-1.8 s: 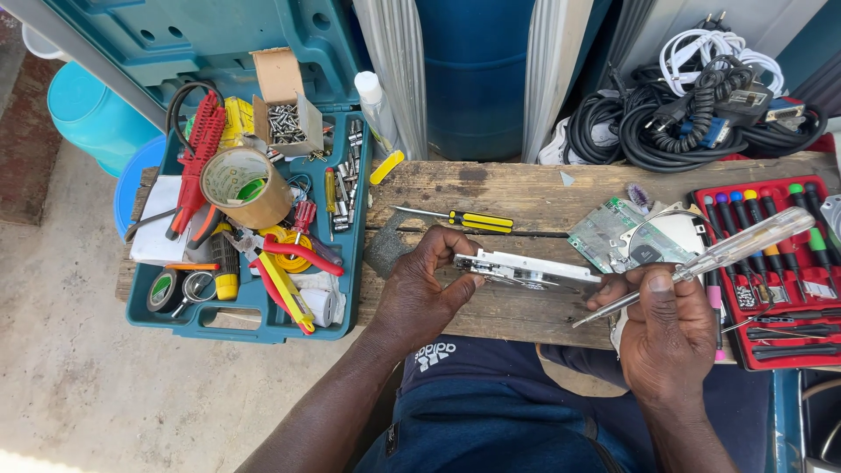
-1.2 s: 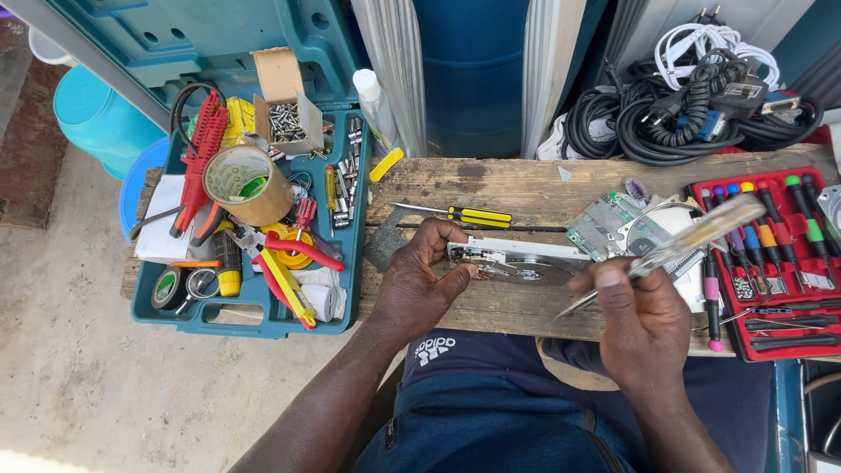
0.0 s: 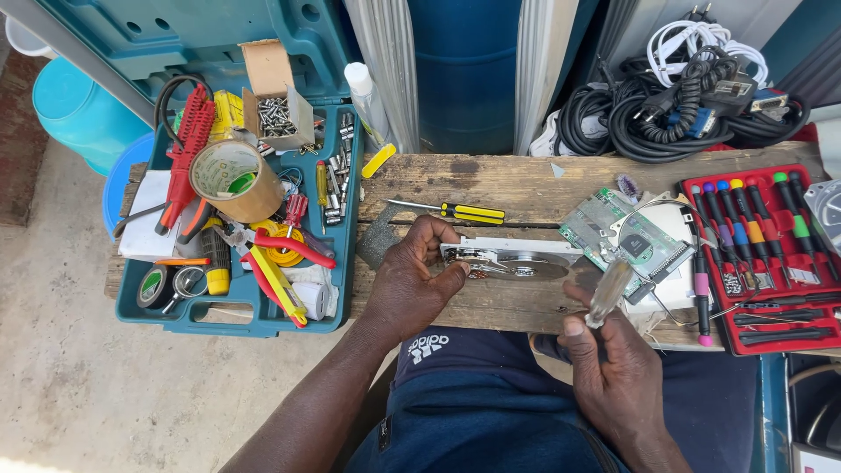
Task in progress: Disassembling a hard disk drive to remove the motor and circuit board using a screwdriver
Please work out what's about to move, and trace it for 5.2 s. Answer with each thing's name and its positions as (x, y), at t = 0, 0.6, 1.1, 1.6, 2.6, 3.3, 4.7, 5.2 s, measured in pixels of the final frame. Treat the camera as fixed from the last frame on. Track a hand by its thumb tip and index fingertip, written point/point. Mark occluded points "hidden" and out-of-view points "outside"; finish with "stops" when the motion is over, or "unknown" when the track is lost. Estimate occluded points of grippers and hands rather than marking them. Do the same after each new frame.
open hard disk drive: (511, 259) (511, 255) (511, 252) (503, 245) (498, 245) (500, 245) (535, 252) (532, 250)
clear-handled tester screwdriver: (598, 313) (603, 304) (602, 293) (603, 283) (588, 285) (596, 280) (615, 288) (615, 286)
left hand: (466, 266)/(456, 248) (467, 263)/(456, 243) (465, 256)/(458, 232) (463, 250)/(454, 228) (459, 248)/(447, 227) (461, 250)/(451, 229) (484, 270)/(485, 252) (485, 268)/(483, 250)
right hand: (570, 323)/(568, 292) (572, 318)/(550, 319) (576, 308)/(567, 274) (577, 297)/(556, 283) (567, 297)/(551, 299) (573, 292)/(555, 286) (593, 299)/(572, 281) (591, 294)/(572, 277)

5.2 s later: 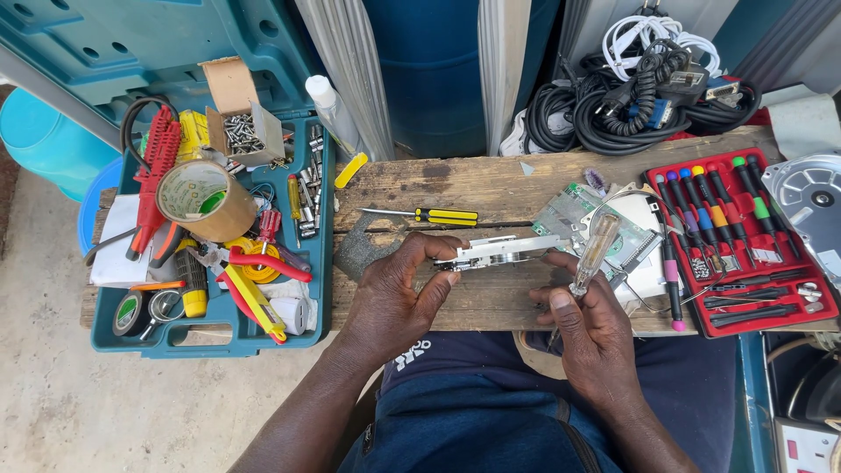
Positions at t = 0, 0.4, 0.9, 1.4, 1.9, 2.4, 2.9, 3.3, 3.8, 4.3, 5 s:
clear-handled tester screwdriver: (582, 281) (576, 278) (576, 277) (573, 285) (570, 276) (569, 285) (576, 274) (569, 287) (596, 293) (595, 259) (615, 308)
left hand: (454, 273)/(451, 255) (454, 274)/(451, 255) (453, 272)/(451, 253) (452, 272)/(448, 251) (452, 271)/(447, 250) (452, 269)/(446, 249) (453, 271)/(448, 250) (455, 275)/(454, 254) (460, 298)/(459, 281) (451, 288)/(458, 277) (447, 291)/(438, 287)
right hand: (560, 291)/(542, 275) (555, 291)/(538, 313) (556, 287)/(540, 310) (550, 297)/(529, 289) (548, 288)/(533, 275) (547, 295)/(525, 285) (555, 284)/(538, 264) (548, 296)/(529, 282) (570, 301)/(547, 296) (573, 274)/(551, 254) (585, 306)/(571, 286)

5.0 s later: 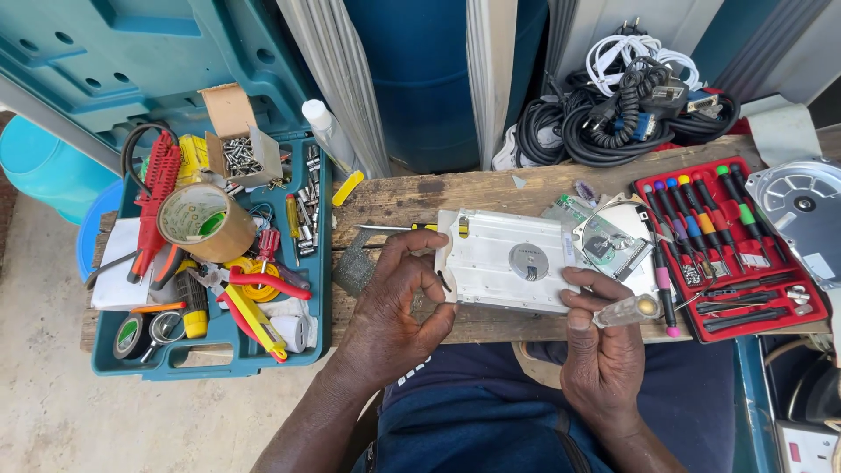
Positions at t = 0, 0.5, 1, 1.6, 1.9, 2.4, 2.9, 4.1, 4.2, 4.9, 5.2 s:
clear-handled tester screwdriver: (608, 317) (606, 308) (592, 269) (603, 255) (602, 242) (594, 244) (588, 238) (574, 221) (576, 221) (582, 214) (574, 210)
left hand: (445, 304)/(435, 301) (453, 300)/(429, 280) (439, 286)/(442, 249) (434, 268)/(448, 248) (442, 271)/(454, 261) (454, 279)/(451, 269) (451, 280)/(449, 264) (451, 276)/(460, 270) (460, 285)/(467, 275) (462, 297)/(481, 258) (457, 294)/(475, 251)
right hand: (579, 315)/(566, 296) (577, 312)/(565, 288) (570, 281)/(559, 270) (586, 267)/(567, 255) (583, 255)/(563, 244) (580, 260)/(555, 249) (574, 251)/(551, 243) (560, 231)/(540, 225) (562, 231)/(542, 225) (566, 227)/(545, 223) (562, 223)/(540, 220)

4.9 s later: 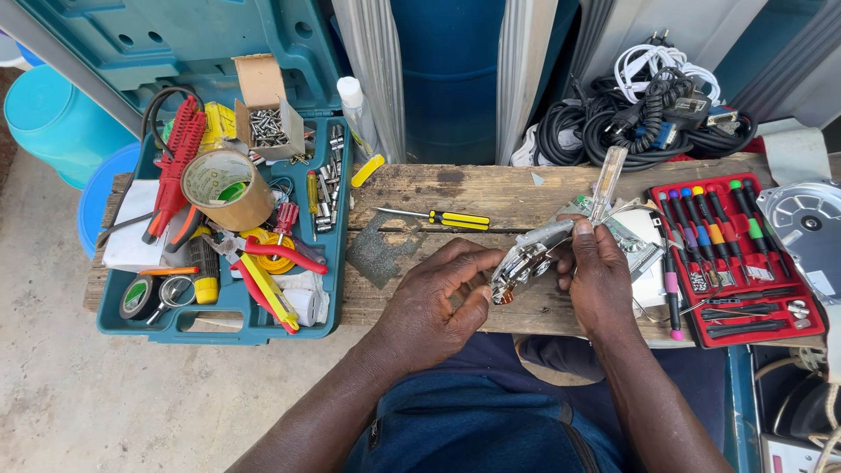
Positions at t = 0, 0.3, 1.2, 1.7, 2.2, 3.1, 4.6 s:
open hard disk drive: (532, 259) (529, 256) (498, 262) (486, 270) stops
clear-handled tester screwdriver: (599, 214) (591, 210) (561, 210) (539, 219) (553, 207) (530, 259) (521, 258)
left hand: (486, 279)/(507, 243) (481, 276)/(501, 236) (441, 261)/(452, 238) (436, 279)/(427, 246) (439, 286)/(435, 238) (438, 276)/(443, 234) (443, 277)/(447, 235)
right hand: (583, 225)/(561, 220) (578, 221)/(556, 218) (548, 218)/(539, 238) (525, 229)/(520, 238) (545, 220)/(548, 234) (481, 254)/(472, 253) (463, 269)/(469, 265)

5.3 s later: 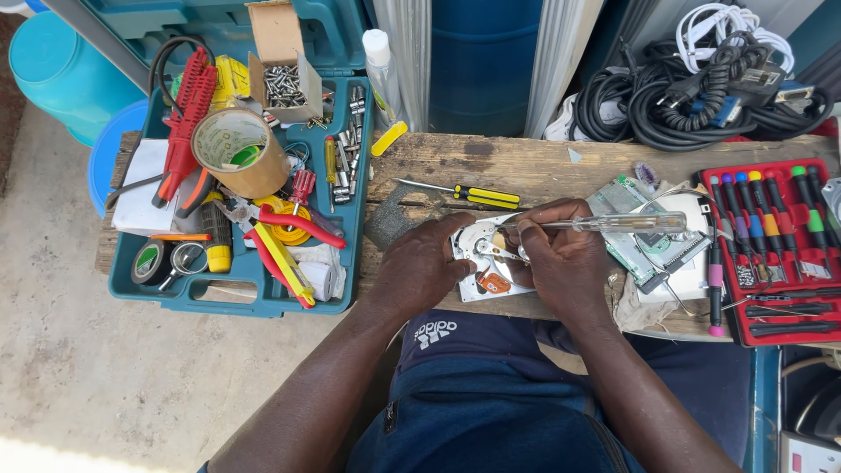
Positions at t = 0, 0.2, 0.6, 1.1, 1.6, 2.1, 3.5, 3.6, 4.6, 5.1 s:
left hand: (468, 262)/(470, 214) (467, 263)/(471, 216) (468, 262)/(473, 216) (470, 262)/(473, 215) (468, 262)/(471, 215) (466, 261)/(470, 215) (465, 260)/(469, 213) (466, 260)/(469, 213) (465, 259)/(467, 213) (491, 260)/(510, 240)
right hand: (523, 226)/(533, 219) (523, 224)/(533, 219) (514, 225)/(523, 221) (516, 224)/(526, 221) (523, 227)/(532, 221) (526, 235)/(533, 231) (529, 243)/(532, 239) (529, 245)/(532, 241) (590, 258)/(606, 238) (586, 261)/(601, 242)

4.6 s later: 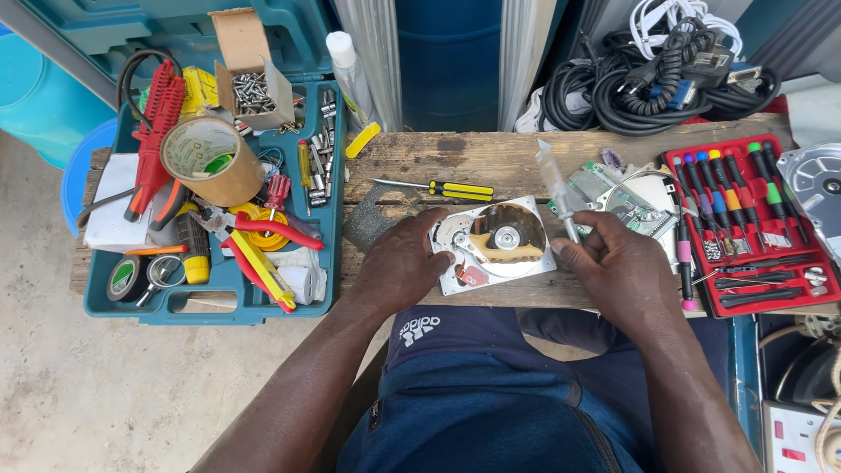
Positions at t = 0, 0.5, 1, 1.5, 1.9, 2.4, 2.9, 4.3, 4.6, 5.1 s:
clear-handled tester screwdriver: (562, 204) (565, 221) (573, 222) stops
pink and black precision screwdriver: (683, 251) (683, 251) (683, 251) (683, 251) (683, 251) (683, 251) (683, 251) (586, 246) (539, 227) (536, 221)
left hand: (444, 253)/(444, 208) (469, 251)/(486, 230) (478, 277)/(499, 245) (474, 270)/(499, 244) (469, 267)/(492, 242) (466, 261)/(486, 230) (462, 263)/(485, 229) (472, 251)/(492, 227) (470, 263)/(494, 239) (481, 276)/(495, 247)
right hand: (565, 242)/(579, 222) (561, 246)/(575, 227) (649, 228)/(652, 218) (701, 223)/(697, 215) (795, 238)/(798, 228) (814, 209)/(819, 193) (821, 207)/(832, 206) (570, 251)/(564, 242) (523, 231)/(527, 230) (524, 222)/(528, 219)

